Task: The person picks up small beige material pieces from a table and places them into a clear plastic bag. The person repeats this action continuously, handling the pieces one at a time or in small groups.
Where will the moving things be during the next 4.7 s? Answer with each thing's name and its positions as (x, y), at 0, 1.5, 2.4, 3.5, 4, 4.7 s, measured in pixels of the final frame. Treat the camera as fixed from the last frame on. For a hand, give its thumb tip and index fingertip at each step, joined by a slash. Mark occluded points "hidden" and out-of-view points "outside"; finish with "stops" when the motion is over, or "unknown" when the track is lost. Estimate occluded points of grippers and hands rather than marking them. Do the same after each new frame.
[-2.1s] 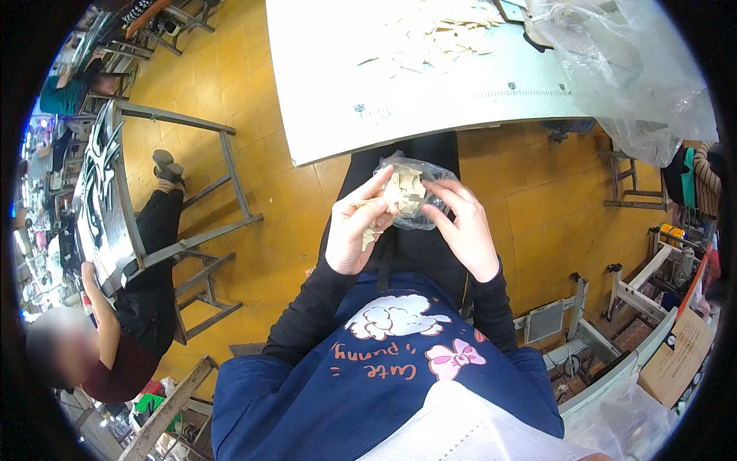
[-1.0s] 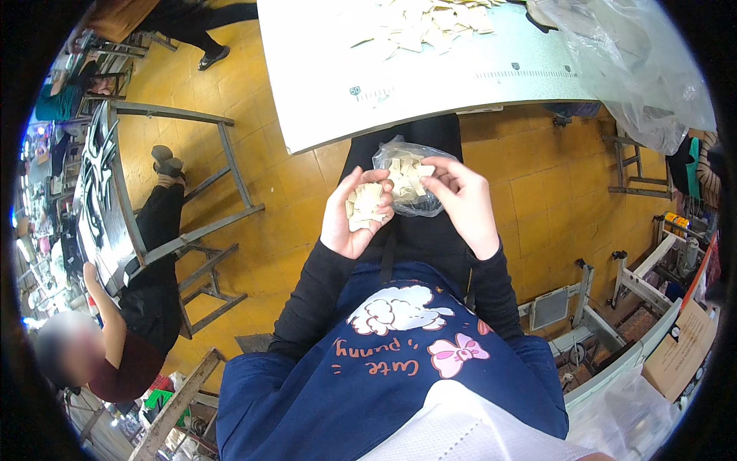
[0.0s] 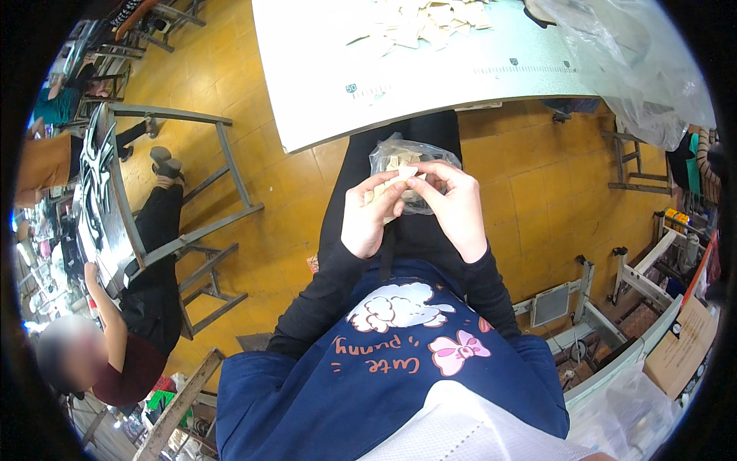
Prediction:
handful of small beige pieces: (378, 197) (373, 208) (373, 214) (377, 233) (377, 216) (351, 207)
left hand: (401, 185)/(406, 175) (368, 173)/(384, 154) (352, 164)/(397, 162) (354, 175)/(411, 198) (348, 157)/(413, 170) (317, 159)/(379, 160)
right hand: (413, 183)/(412, 169) (410, 187)/(414, 181) (420, 180)/(417, 171) (386, 201)/(382, 184) (399, 216)/(405, 213) (396, 204)/(396, 182)

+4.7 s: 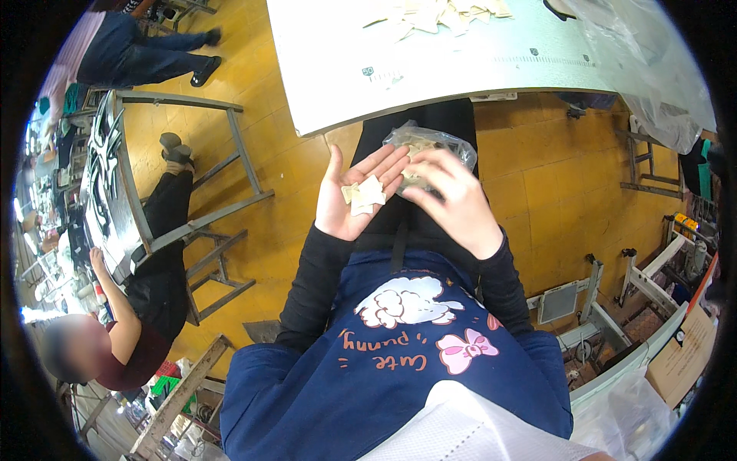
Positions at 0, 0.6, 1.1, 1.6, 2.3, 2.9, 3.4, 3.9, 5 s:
handful of small beige pieces: (364, 195) (390, 196) (371, 187) (376, 191) hidden hidden hidden hidden hidden
handful of small beige pieces: hidden hidden hidden hidden hidden hidden outside (422, 35) (426, 173)
left hand: (331, 145)/(394, 148) (363, 144)/(425, 153) (338, 139)/(396, 132) (347, 139)/(397, 128) (384, 118)/(420, 121) (359, 36)/(382, 22) (373, 20)/(407, 13) (405, 4)/outside (422, 150)/(444, 137)
right hand: (411, 192)/(412, 170) (410, 187)/(407, 173) (410, 196)/(405, 170) (438, 170)/(435, 157) (506, 121)/(503, 106) outside outside (414, 42)/(399, 17) (449, 155)/(452, 147)

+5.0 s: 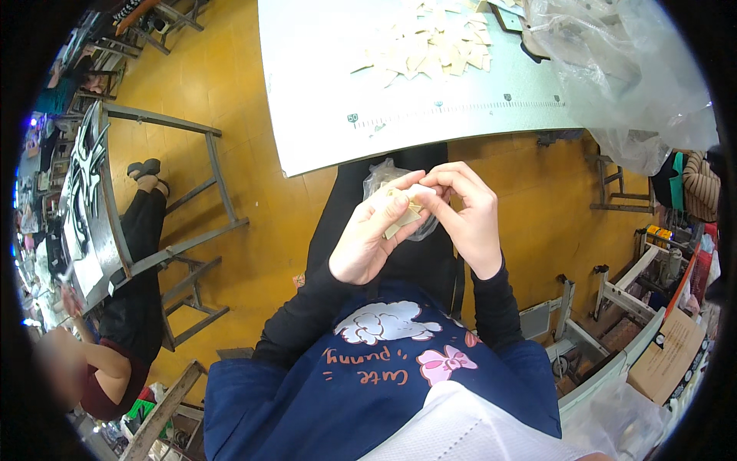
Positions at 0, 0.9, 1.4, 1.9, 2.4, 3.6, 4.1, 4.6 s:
handful of small beige pieces: (402, 212) (374, 210) (371, 215) (387, 241) (380, 238) (367, 232) (378, 237) (372, 229)
left hand: (399, 192)/(419, 177) (383, 198)/(389, 196) (377, 205)/(387, 204) (400, 233)/(408, 242) (398, 235)/(408, 237) (388, 238)/(380, 181) (393, 240)/(383, 177) (391, 230)/(370, 166)
right hand: (423, 195)/(426, 187) (412, 211)/(410, 205) (409, 209)/(409, 195) (400, 227)/(390, 216) (407, 209)/(407, 198) (407, 214)/(405, 202) (394, 235)/(396, 225) (417, 206)/(416, 194)

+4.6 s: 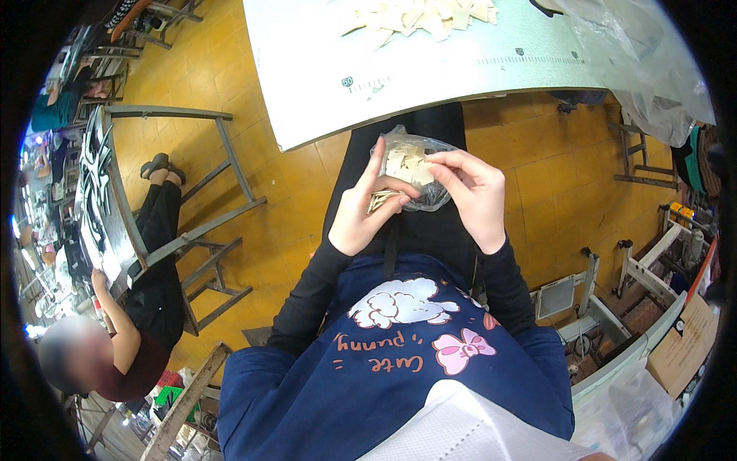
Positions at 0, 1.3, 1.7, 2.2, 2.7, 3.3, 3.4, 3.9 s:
handful of small beige pieces: (382, 201) (377, 197) (379, 192) (367, 183) (369, 185) (386, 192) (379, 190) (383, 197)
left hand: (404, 201)/(376, 135) (397, 191)/(396, 151) (393, 183)/(399, 151) (358, 161)/(379, 142) (352, 154)/(381, 137) (374, 160)/(403, 147) (365, 158)/(389, 142) (368, 162)/(404, 159)
right hand: (429, 174)/(428, 162) (438, 174)/(432, 167) (416, 188)/(414, 180) (408, 189)/(409, 170) (426, 175)/(433, 160) (409, 184)/(406, 171) (425, 174)/(423, 164) (399, 197)/(391, 181)

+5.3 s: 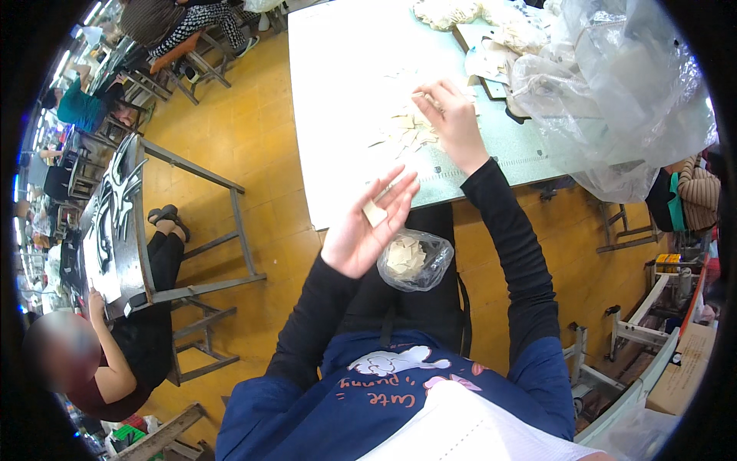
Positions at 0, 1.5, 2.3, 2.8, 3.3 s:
handful of small beige pieces: hidden (432, 127) (419, 117) (413, 142) (381, 188)
left hand: (367, 181)/(397, 168) (428, 105)/(443, 102) (427, 116)/(436, 107) (426, 138)/(433, 129) (408, 185)/(408, 171)
right hand: (415, 103)/(417, 95) (441, 133)/(436, 118) (443, 124)/(446, 112) (443, 138)/(447, 134) (429, 181)/(426, 176)

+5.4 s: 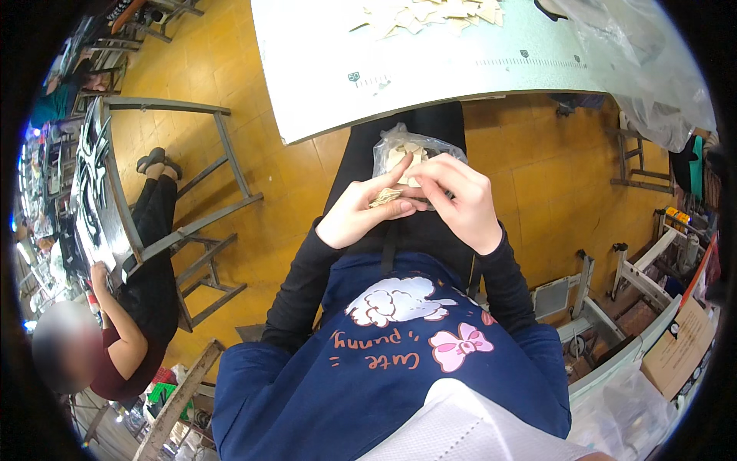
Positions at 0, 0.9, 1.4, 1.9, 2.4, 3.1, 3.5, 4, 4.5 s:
handful of small beige pieces: (386, 197) (377, 196) (389, 194) (395, 183) (389, 190) (383, 191) (389, 184) (375, 180) (422, 165)
left hand: (410, 207)/(412, 160) (393, 198)/(373, 132) (408, 200)/(414, 156) (404, 188)/(412, 176) (401, 199)/(406, 172) (350, 146)/(405, 151) (363, 149)/(413, 156) (352, 141)/(401, 138) (352, 148)/(371, 131)
right hand: (419, 185)/(415, 177) (402, 192)/(401, 180) (408, 193)/(402, 183) (421, 180)/(424, 175) (400, 193)/(406, 181) (390, 197)/(390, 177) (414, 183)/(415, 174) (396, 195)/(398, 167) (418, 168)/(422, 154)

